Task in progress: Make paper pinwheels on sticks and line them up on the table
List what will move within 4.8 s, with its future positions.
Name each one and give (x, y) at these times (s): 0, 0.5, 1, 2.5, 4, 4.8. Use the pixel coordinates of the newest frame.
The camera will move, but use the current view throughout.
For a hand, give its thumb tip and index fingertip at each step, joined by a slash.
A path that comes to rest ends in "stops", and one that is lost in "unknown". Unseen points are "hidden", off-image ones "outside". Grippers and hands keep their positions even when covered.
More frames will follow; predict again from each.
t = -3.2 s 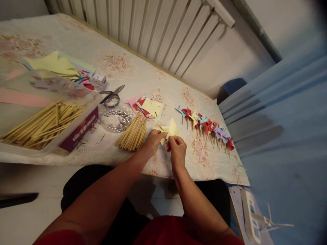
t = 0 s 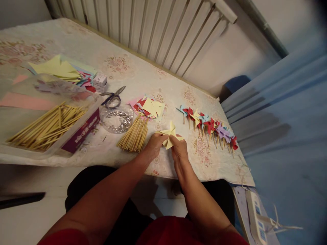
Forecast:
right hand: (170, 136)/(171, 135) (174, 136)/(174, 136) (174, 147)/(173, 141) (172, 136)/(172, 141) (172, 136)/(174, 143) (172, 138)/(173, 139)

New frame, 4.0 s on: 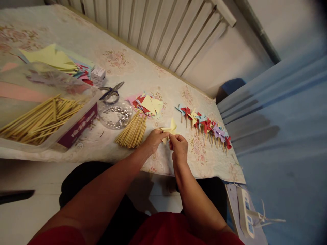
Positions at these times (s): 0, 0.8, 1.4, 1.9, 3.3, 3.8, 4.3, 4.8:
right hand: (170, 134)/(172, 140) (170, 136)/(171, 137) (170, 138)/(169, 137) (169, 139)/(168, 137) (114, 113)/(113, 113) (114, 114)/(112, 115) (166, 115)/(163, 114) (175, 152)/(172, 152)

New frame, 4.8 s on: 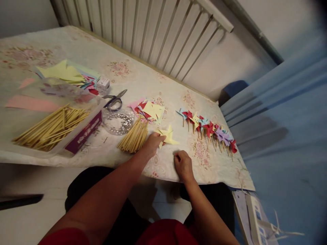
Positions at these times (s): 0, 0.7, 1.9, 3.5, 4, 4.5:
small metal pin: hidden hidden hidden hidden (178, 150) (176, 139)
right hand: (177, 157)/(174, 157) (177, 156)/(175, 157) (179, 154)/(177, 155) (176, 151)/(174, 150) (179, 152)/(178, 153) (177, 140)/(176, 140)

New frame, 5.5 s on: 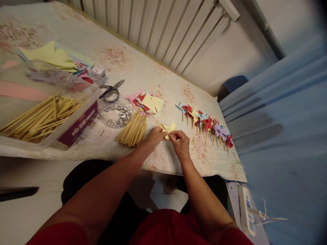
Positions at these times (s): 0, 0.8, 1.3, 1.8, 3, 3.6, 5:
yellow paper pinwheel: (168, 130) (168, 130) (168, 130) (168, 130) (171, 131) (171, 132) (197, 167)
left hand: (170, 133)/(167, 134) (168, 133)/(168, 133) (167, 133)/(167, 134) (166, 132)/(167, 133) (168, 133)/(169, 130) (169, 136)/(170, 135) (196, 164)/(197, 164)
right hand: (171, 135)/(170, 136) (171, 135)/(170, 136) (170, 134)/(169, 136) (169, 134)/(169, 136) (169, 133)/(169, 134) (170, 134)/(170, 133) (198, 162)/(198, 161)

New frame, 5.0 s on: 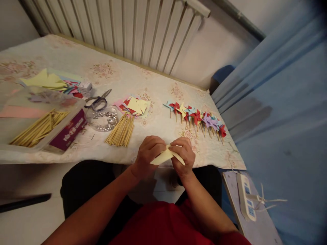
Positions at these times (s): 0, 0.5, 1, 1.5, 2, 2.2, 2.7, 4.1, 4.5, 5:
yellow paper pinwheel: (168, 155) (177, 165) (182, 159) (176, 160) (186, 147) stops
wooden stick: hidden hidden hidden hidden hidden hidden hidden (148, 141) (155, 143) (167, 139)
left hand: (166, 153)/(166, 152) (178, 161)/(176, 162) (178, 164)/(176, 165) (174, 163)/(172, 165) (142, 155)/(144, 156) (137, 152)/(140, 145) (136, 148)/(137, 145) (142, 145)/(143, 144) (151, 145)/(153, 146) (171, 146)/(166, 142)
right hand: (171, 151)/(168, 149) (183, 164)/(180, 163) (180, 162)/(180, 159) (176, 162)/(176, 159) (186, 149)/(187, 146) stops

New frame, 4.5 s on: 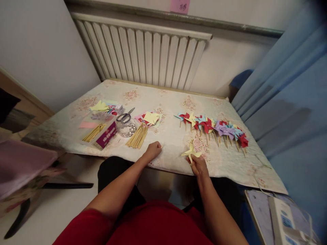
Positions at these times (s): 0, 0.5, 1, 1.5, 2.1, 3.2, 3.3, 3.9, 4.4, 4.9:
yellow paper pinwheel: (191, 152) (191, 152) (191, 152) (191, 152) (192, 152) (191, 152) (191, 152) (187, 152) (170, 160) (172, 157)
wooden stick: (162, 147) (164, 141) (164, 142) (162, 143) (162, 142) (163, 143) (163, 143) (166, 147) (171, 151) (173, 151)
left hand: (159, 149)/(160, 150) (166, 146)/(163, 143) (165, 144)/(161, 148) (165, 143)/(159, 148) (165, 145)/(159, 148) (165, 145)/(159, 148) (165, 146)/(160, 148) (168, 152)/(165, 151) (172, 155)/(169, 156) (172, 158)/(170, 156)
right hand: (191, 155)/(193, 152) (191, 155)/(193, 151) (191, 155)/(193, 150) (191, 155)/(193, 151) (191, 155)/(193, 152) (191, 155)/(193, 151) (191, 155)/(193, 152) (186, 154)/(188, 151) (176, 158)/(172, 160) (178, 156)/(174, 156)

